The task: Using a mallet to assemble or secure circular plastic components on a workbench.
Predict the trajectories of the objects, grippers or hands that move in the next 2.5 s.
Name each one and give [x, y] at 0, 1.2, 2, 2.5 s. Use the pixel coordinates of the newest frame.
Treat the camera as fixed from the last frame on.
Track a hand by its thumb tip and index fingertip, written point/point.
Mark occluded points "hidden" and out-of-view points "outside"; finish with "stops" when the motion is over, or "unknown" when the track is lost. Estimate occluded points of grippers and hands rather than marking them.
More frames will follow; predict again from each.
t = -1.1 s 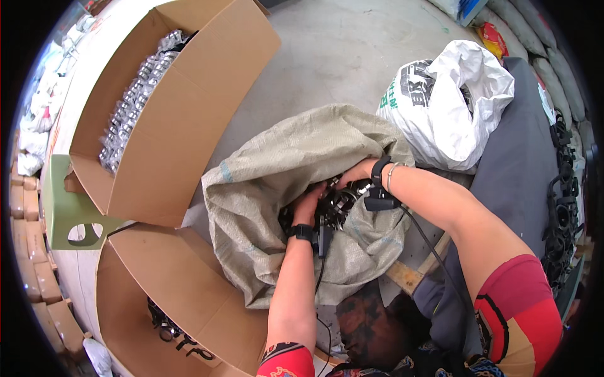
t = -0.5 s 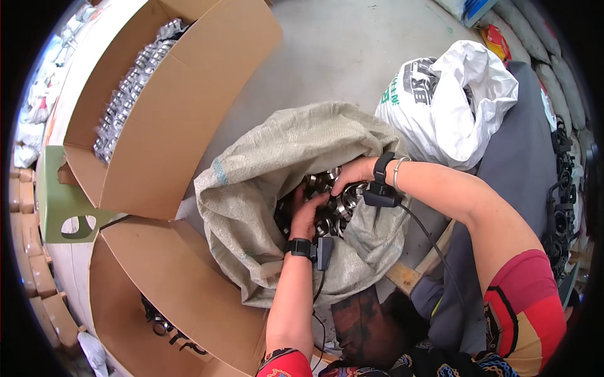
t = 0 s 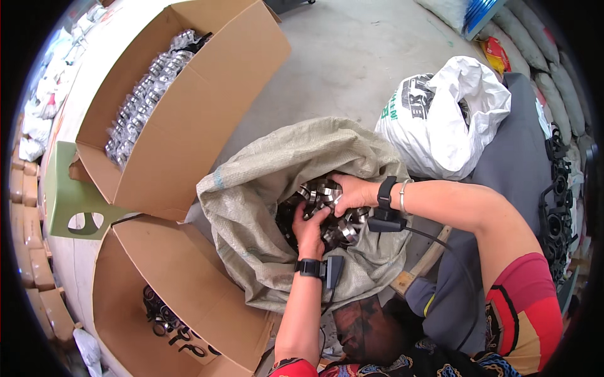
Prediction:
bunch of shiny metal rings: [323, 200] hidden [540, 244] [536, 233]
left hand: [328, 210]/[311, 199] [573, 165]/[564, 101] [537, 252]/[538, 234] [534, 242]/[533, 230]

